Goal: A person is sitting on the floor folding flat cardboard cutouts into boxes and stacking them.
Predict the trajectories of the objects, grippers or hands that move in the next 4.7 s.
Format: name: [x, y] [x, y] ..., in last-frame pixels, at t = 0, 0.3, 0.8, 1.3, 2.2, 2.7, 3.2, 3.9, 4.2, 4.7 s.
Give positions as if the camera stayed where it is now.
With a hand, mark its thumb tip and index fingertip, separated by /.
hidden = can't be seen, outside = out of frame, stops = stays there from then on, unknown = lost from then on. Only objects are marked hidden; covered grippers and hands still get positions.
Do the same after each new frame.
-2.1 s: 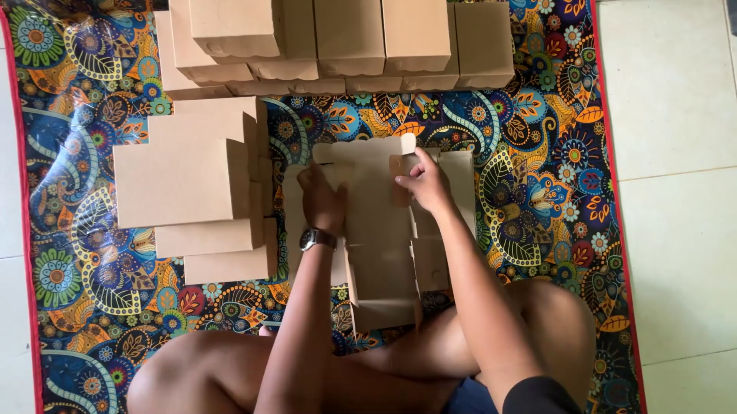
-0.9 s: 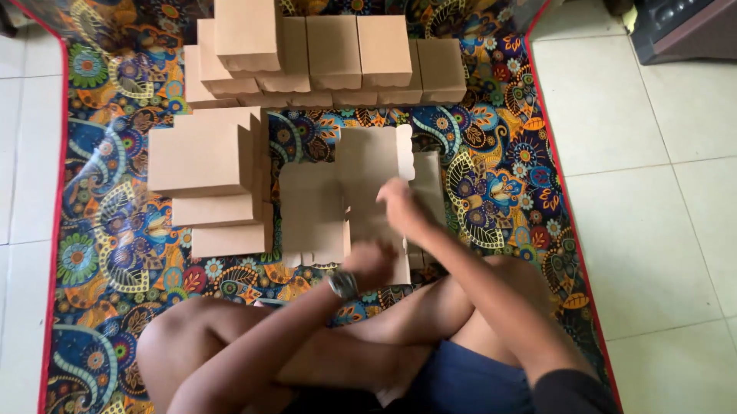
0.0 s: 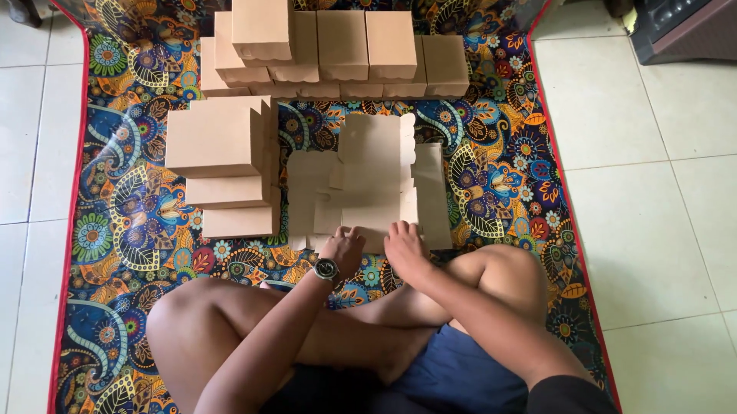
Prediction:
brown cardboard box cutout: [371, 186] [372, 177] [373, 173] [371, 176] [375, 168] [379, 190] [376, 190] [377, 208] [373, 212] [369, 213]
left hand: [354, 252]/[357, 245] [349, 231]/[351, 233] [363, 233]/[362, 208] [363, 212]/[348, 207] [351, 207]/[347, 211] [364, 228]/[367, 196] [361, 227]/[357, 184] [348, 202]/[327, 172] [338, 176]/[321, 161] [330, 178]/[343, 170]
right hand: [397, 241]/[394, 243] [403, 227]/[393, 224] [394, 223]/[381, 204] [390, 234]/[386, 219] [406, 208]/[387, 200] [402, 204]/[397, 190] [400, 221]/[393, 185] [408, 181]/[409, 168] [409, 183]/[408, 148] [424, 168]/[400, 165]

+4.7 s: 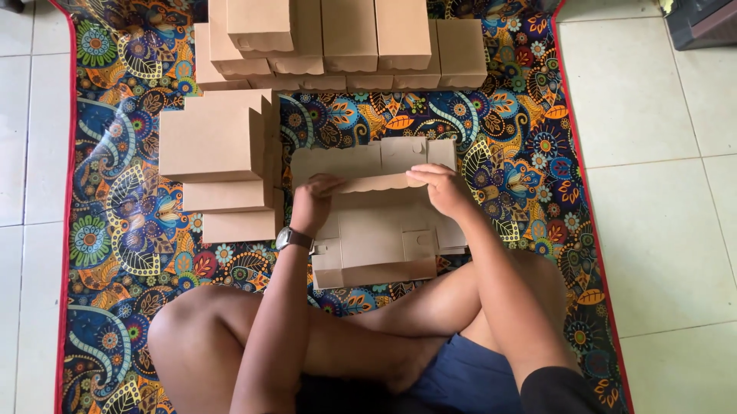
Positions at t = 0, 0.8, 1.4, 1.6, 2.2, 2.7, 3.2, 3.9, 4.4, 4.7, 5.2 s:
brown cardboard box cutout: [373, 225] [381, 204] [378, 206] [375, 206] [372, 206] [392, 212] [392, 229] [387, 232] [393, 215] [376, 197] [384, 190]
left hand: [332, 188]/[346, 180] [352, 210]/[357, 204] [358, 212]/[369, 203] [358, 219]/[377, 206] [356, 221]/[371, 208] [351, 193]/[365, 176] [383, 267]/[392, 252] [390, 273]/[395, 252] [350, 195]/[348, 167] [350, 252]/[331, 251] [361, 238]/[347, 232]
right hand: [432, 178]/[407, 175] [416, 191]/[406, 202] [394, 201]/[384, 195] [395, 216]/[379, 198] [360, 188]/[375, 190] [459, 165]/[462, 162] [432, 185]/[430, 181] [404, 220]/[409, 202] [465, 185]/[466, 177] [389, 244]/[386, 235] [379, 244]/[381, 231]

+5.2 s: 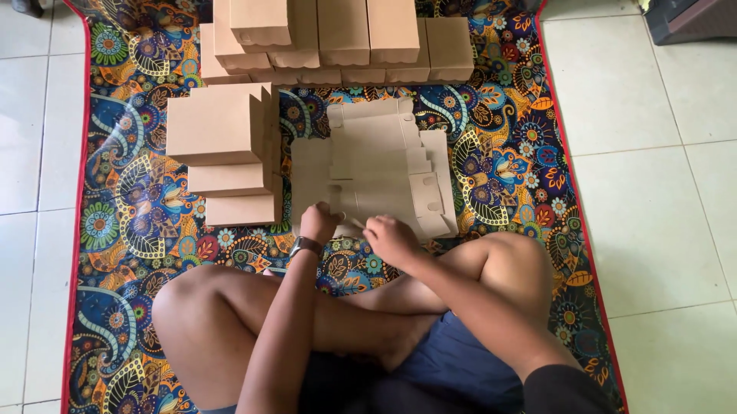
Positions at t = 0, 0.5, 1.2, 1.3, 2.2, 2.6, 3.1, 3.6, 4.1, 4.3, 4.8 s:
brown cardboard box cutout: [375, 173] [380, 165] [381, 163] [380, 164] [382, 163] [381, 163] [387, 162] [369, 160] [362, 155] stops
left hand: [353, 219]/[341, 215] [360, 213]/[350, 205] [360, 215]/[351, 203] [361, 215]/[352, 203] [362, 218]/[355, 206] [361, 218]/[357, 205] [374, 222]/[367, 208] [325, 200]/[318, 180] [363, 204]/[364, 203] [369, 203]/[368, 195] [369, 214]/[375, 195]
right hand: [370, 223]/[372, 211] [366, 217]/[370, 207] [373, 214]/[372, 211] [373, 214]/[371, 210] [373, 217]/[371, 215] [370, 213]/[368, 211] [372, 219]/[372, 216] [417, 190]/[440, 174] [402, 191]/[408, 182] [385, 203]/[395, 185] [385, 204]/[392, 192]

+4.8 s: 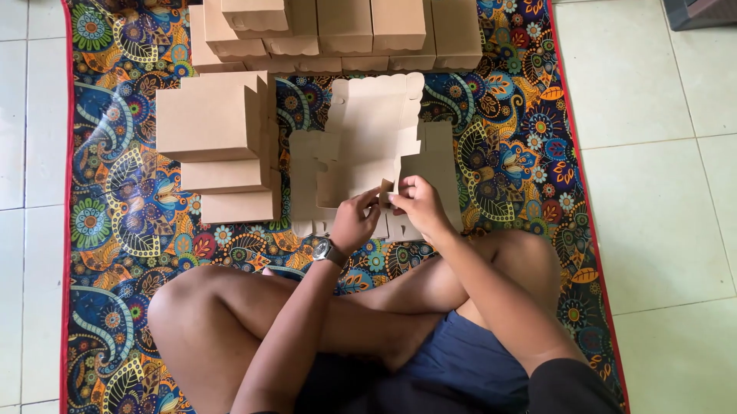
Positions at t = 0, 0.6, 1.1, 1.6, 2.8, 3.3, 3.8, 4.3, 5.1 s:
brown cardboard box cutout: [365, 147] [365, 148] [360, 150] [369, 160] [349, 185] [347, 187] [345, 188] [345, 189] [393, 151]
left hand: [374, 209]/[381, 189] [375, 208]/[383, 189] [373, 207]/[382, 192] [367, 172]/[352, 167] [386, 205]/[384, 203] [383, 204]/[384, 196] [385, 205]/[384, 195] [386, 205]/[381, 192] [366, 185]/[323, 163]
right hand: [391, 198]/[398, 184] [388, 197]/[395, 188] [375, 197]/[395, 186] [365, 214]/[397, 176] [390, 199]/[393, 195] [396, 193]/[394, 197] [393, 195]/[391, 197] [387, 194]/[390, 197] [415, 171]/[435, 160]

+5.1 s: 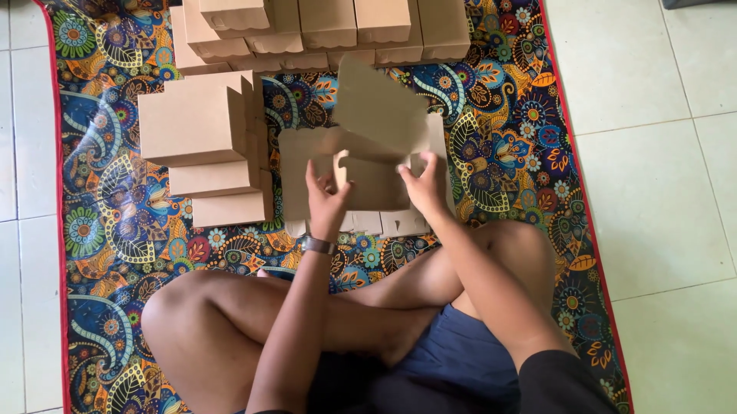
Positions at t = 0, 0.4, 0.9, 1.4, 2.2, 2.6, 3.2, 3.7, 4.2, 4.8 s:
brown cardboard box cutout: [378, 147] [409, 171] [405, 170] [396, 177] [397, 194] [396, 199] [394, 195] [395, 193] [391, 196] [348, 187]
left hand: [352, 183]/[308, 163] [400, 204]/[383, 170] [370, 203]/[373, 174] [372, 185]/[351, 155] [373, 184]/[379, 174] [367, 178]/[369, 176] [376, 181]/[374, 179] [389, 189]/[381, 174] [364, 175]/[356, 166] [384, 181]/[359, 187]
right hand: [401, 166]/[421, 154] [405, 151]/[406, 162] [407, 153]/[409, 162] [363, 203]/[369, 216] [395, 179]/[395, 192] [391, 181]/[395, 187] [382, 185]/[383, 187] [384, 181]/[387, 179] [387, 185]/[389, 181] [399, 173]/[401, 160]

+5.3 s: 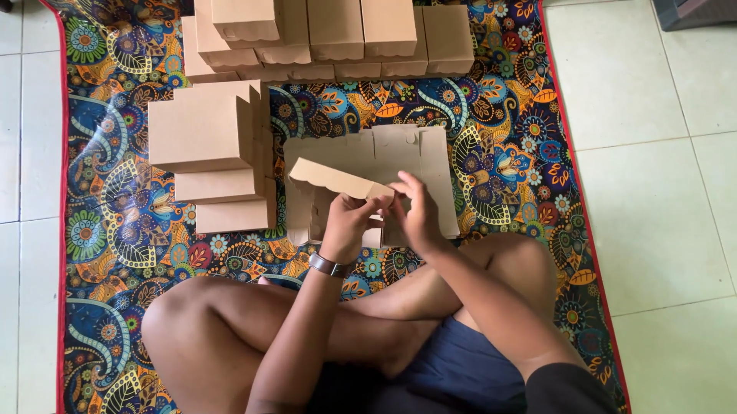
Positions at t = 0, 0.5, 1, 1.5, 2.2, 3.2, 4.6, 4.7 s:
brown cardboard box cutout: [340, 201] [345, 195] [348, 194] [347, 196] [348, 192] [354, 188] [362, 198] [363, 197]
left hand: [386, 196]/[383, 201] [382, 196]/[386, 203] [383, 197]/[388, 196] [382, 197]/[383, 191] [382, 199]/[377, 193] [397, 204]/[386, 178] [325, 200]/[330, 199] [327, 200]/[333, 199]
right hand: [390, 197]/[403, 172] [391, 196]/[406, 171] [391, 196]/[407, 173] [396, 191]/[409, 170] [393, 194]/[407, 174] [384, 185]/[403, 165] [404, 204]/[392, 204] [403, 203]/[392, 203]

